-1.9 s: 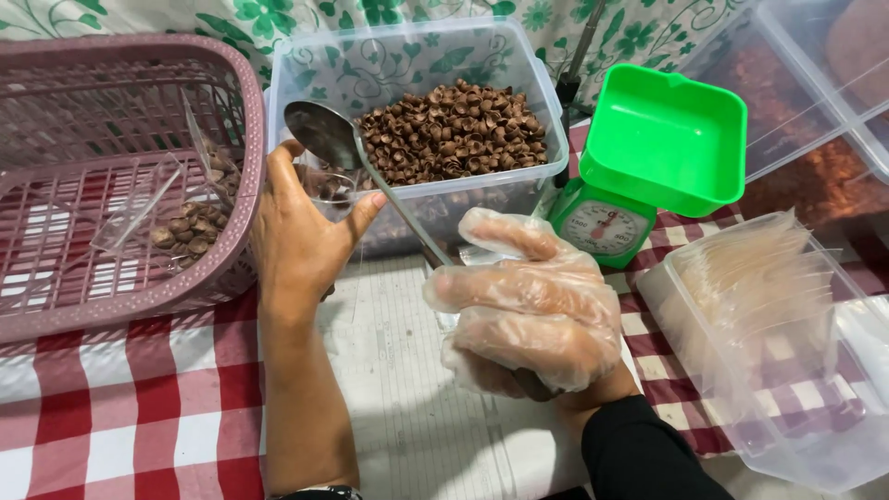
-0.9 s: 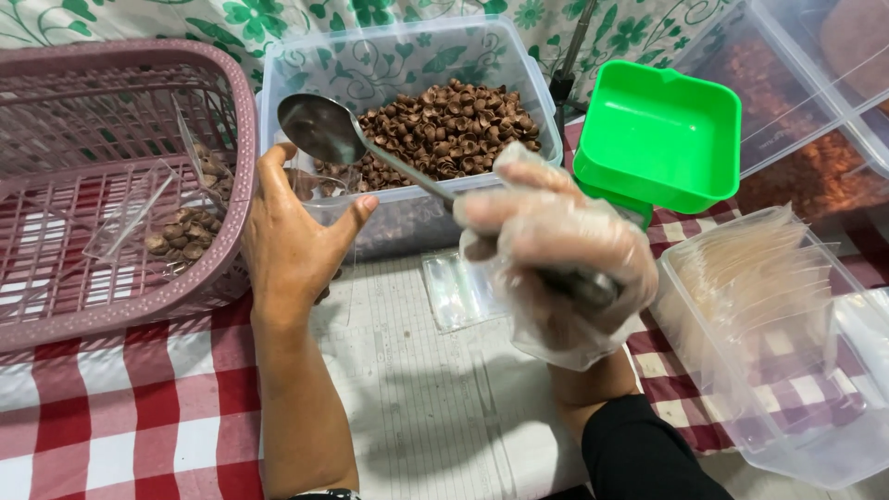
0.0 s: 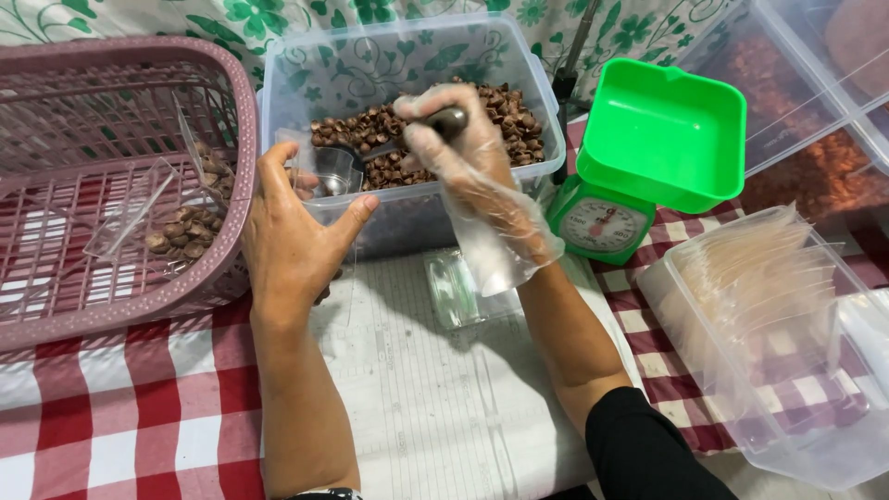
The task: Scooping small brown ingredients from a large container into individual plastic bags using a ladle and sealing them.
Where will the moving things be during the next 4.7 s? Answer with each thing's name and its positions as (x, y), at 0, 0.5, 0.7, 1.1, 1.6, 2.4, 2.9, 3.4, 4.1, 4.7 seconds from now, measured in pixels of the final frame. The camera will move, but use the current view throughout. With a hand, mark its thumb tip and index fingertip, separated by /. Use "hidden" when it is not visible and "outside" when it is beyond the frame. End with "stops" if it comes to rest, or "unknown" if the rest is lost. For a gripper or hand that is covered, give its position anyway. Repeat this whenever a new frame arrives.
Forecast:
metal ladle with dark handle: (385, 147) (380, 173) (380, 175) (381, 172) (382, 168) (413, 150) (428, 143) (467, 121) (470, 131) (430, 189)
right hand: (411, 135)/(421, 113) (387, 182)/(378, 167) (385, 182)/(380, 168) (386, 168)/(382, 159) (391, 162)/(392, 149) (457, 89)/(471, 85) (495, 71)/(501, 71) (577, 60)/(574, 65) (615, 119)/(623, 99) (547, 244)/(585, 214)

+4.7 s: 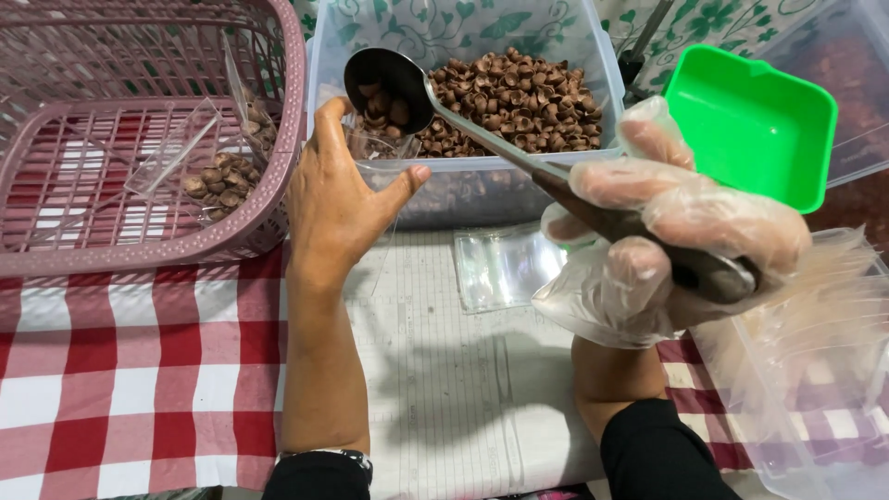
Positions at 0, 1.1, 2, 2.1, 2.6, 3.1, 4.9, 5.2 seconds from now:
metal ladle with dark handle: (521, 160) (503, 82) (451, 133) (451, 132) (482, 120) (541, 82) (548, 143) (608, 104)
small clear plastic bag: (378, 175) (372, 175) (373, 174) (372, 174) (374, 174) (376, 174) (353, 181) (335, 212)
left hand: (430, 166)/(347, 107) (418, 168)/(346, 107) (418, 173)/(347, 106) (419, 172)/(347, 105) (418, 171)/(346, 105) (422, 171)/(349, 106) (392, 156)/(334, 93) (302, 169)/(307, 85)
right hand: (661, 238)/(699, 208) (580, 50)/(596, 41) (470, 105)/(472, 94) (470, 102)/(473, 92) (548, 48)/(557, 50) (677, 28)/(676, 34) (783, 236)/(703, 178) (823, 223)/(850, 170)

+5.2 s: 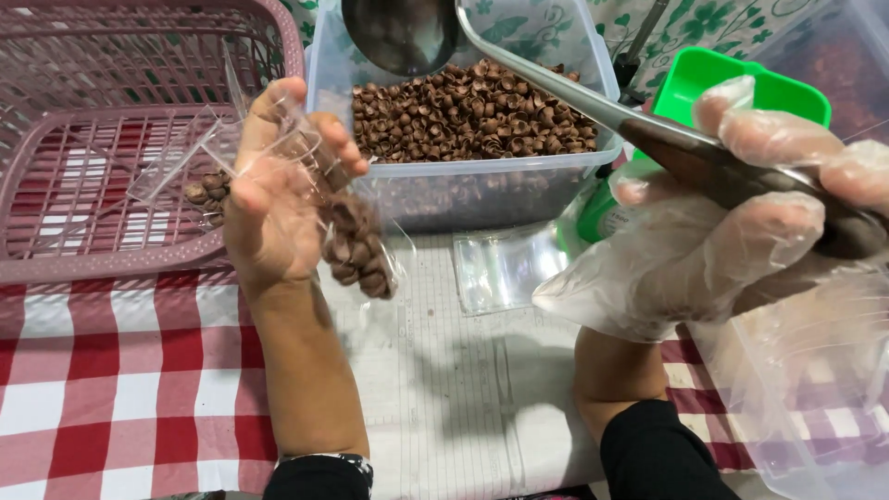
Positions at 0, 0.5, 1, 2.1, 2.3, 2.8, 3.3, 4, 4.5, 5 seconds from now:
metal ladle with dark handle: (597, 107) (531, 97) (412, 145) (473, 123) (497, 103) (566, 77) (530, 139) (471, 174) (459, 186) (508, 160)
small clear plastic bag: (333, 215) (340, 201) (352, 195) (354, 194) (351, 188) (370, 181) (371, 179) (356, 175) stops
left hand: (301, 174)/(306, 92) (353, 187)/(326, 102) (404, 190)/(349, 126) (402, 187)/(346, 122) (397, 180)/(334, 112) (419, 183)/(348, 109) (419, 174)/(340, 108) (407, 156)/(329, 113) (403, 156)/(325, 105) (393, 153)/(322, 99)
right hand: (805, 219)/(832, 168) (612, 93)/(641, 77) (426, 145)/(422, 132) (555, 44)/(557, 47) (613, 35)/(610, 31) (750, 59)/(749, 50) (689, 211)/(718, 156) (576, 296)/(620, 263) (597, 294)/(609, 251) (631, 306)/(656, 256)

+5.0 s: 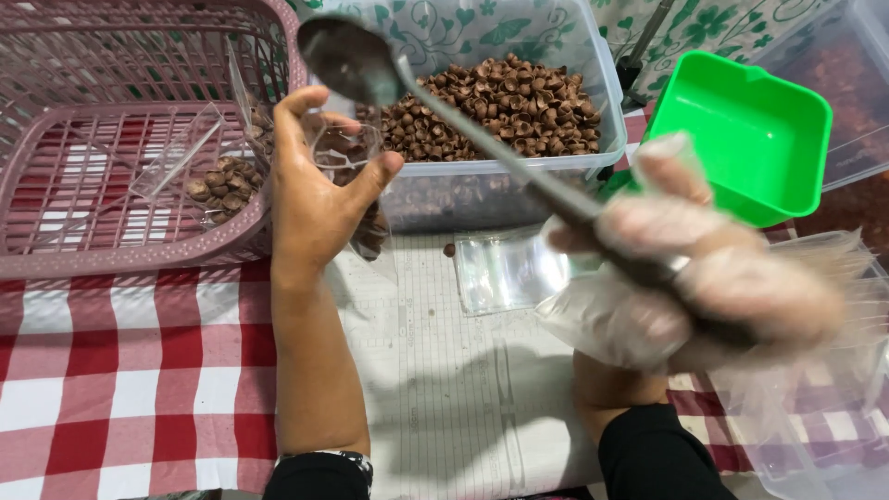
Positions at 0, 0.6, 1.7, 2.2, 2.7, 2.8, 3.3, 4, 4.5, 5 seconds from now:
metal ladle with dark handle: (514, 164) (442, 138) (466, 164) (466, 164) (466, 164) (466, 164) (466, 164) (472, 163) (428, 138) (397, 139)
small clear plastic bag: (354, 181) (316, 209) (319, 199) (319, 207) (324, 206) (324, 205) (325, 206) (346, 195) (341, 193) (333, 194)
left hand: (396, 154)/(325, 99) (247, 197)/(281, 92) (296, 190)/(267, 95) (302, 195)/(275, 98) (309, 193)/(279, 98) (308, 193)/(280, 99) (314, 193)/(287, 98) (391, 173)/(327, 106) (386, 172)/(320, 104) (380, 173)/(312, 106)
right hand: (636, 312)/(661, 262) (461, 111)/(478, 101) (422, 232)/(434, 253) (410, 235)/(435, 258) (417, 237)/(424, 257) (416, 234)/(424, 255) (439, 179)/(481, 225) (488, 140)/(524, 165) (449, 131)/(448, 118) (424, 146)/(402, 109)

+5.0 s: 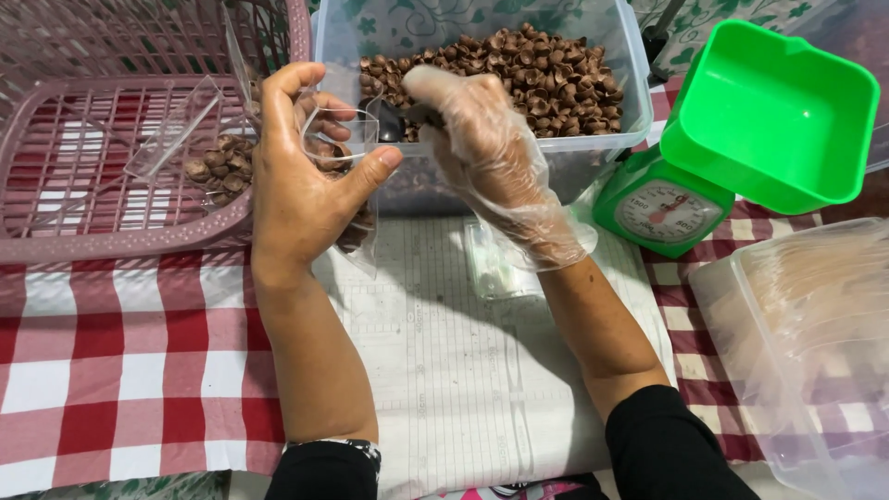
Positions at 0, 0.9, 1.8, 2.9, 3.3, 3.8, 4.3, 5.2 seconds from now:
metal ladle with dark handle: (413, 112) (426, 124) (491, 89) (618, 89) (567, 142) (565, 51) (424, 127) (495, 91)
small clear plastic bag: (344, 174) (353, 172) (357, 168) (370, 148) (360, 152) (332, 185) (327, 165) (339, 163)
left hand: (395, 150)/(320, 76) (404, 153)/(332, 79) (407, 152)/(337, 84) (425, 133)/(334, 73) (410, 133)/(330, 76) (245, 180)/(293, 61) (357, 147)/(276, 55) (387, 136)/(311, 65)
right hand: (440, 122)/(417, 80) (440, 126)/(434, 108) (577, 25)/(585, 21) (784, 188)/(818, 119) (764, 224)/(825, 162) (650, 81)/(677, 48) (442, 122)/(438, 107) (571, 25)/(586, 17)

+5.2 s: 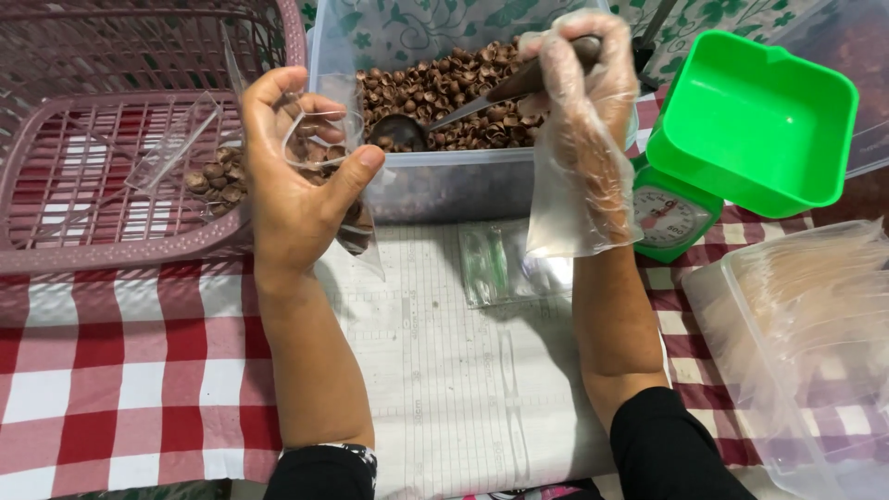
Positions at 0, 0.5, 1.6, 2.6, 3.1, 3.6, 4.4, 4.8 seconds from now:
metal ladle with dark handle: (479, 103) (559, 60) (507, 143) (466, 142) (475, 146) (474, 143) (467, 129) (467, 129)
small clear plastic bag: (331, 174) (360, 159) (355, 152) (353, 157) (398, 167) (449, 165) (485, 185) (483, 192)
left hand: (377, 147)/(303, 81) (412, 145)/(330, 83) (412, 128)/(320, 78) (400, 147)/(312, 74) (447, 173)/(368, 80) (499, 204)/(432, 96) (504, 242)/(477, 139) (522, 262)/(493, 148)
right hand: (552, 40)/(566, 32) (710, 7)/(709, 10) (659, 228)/(709, 161) (488, 126)/(496, 124) (491, 118)/(510, 121) (462, 211)/(469, 138) (497, 214)/(536, 172) (515, 184)/(522, 188)

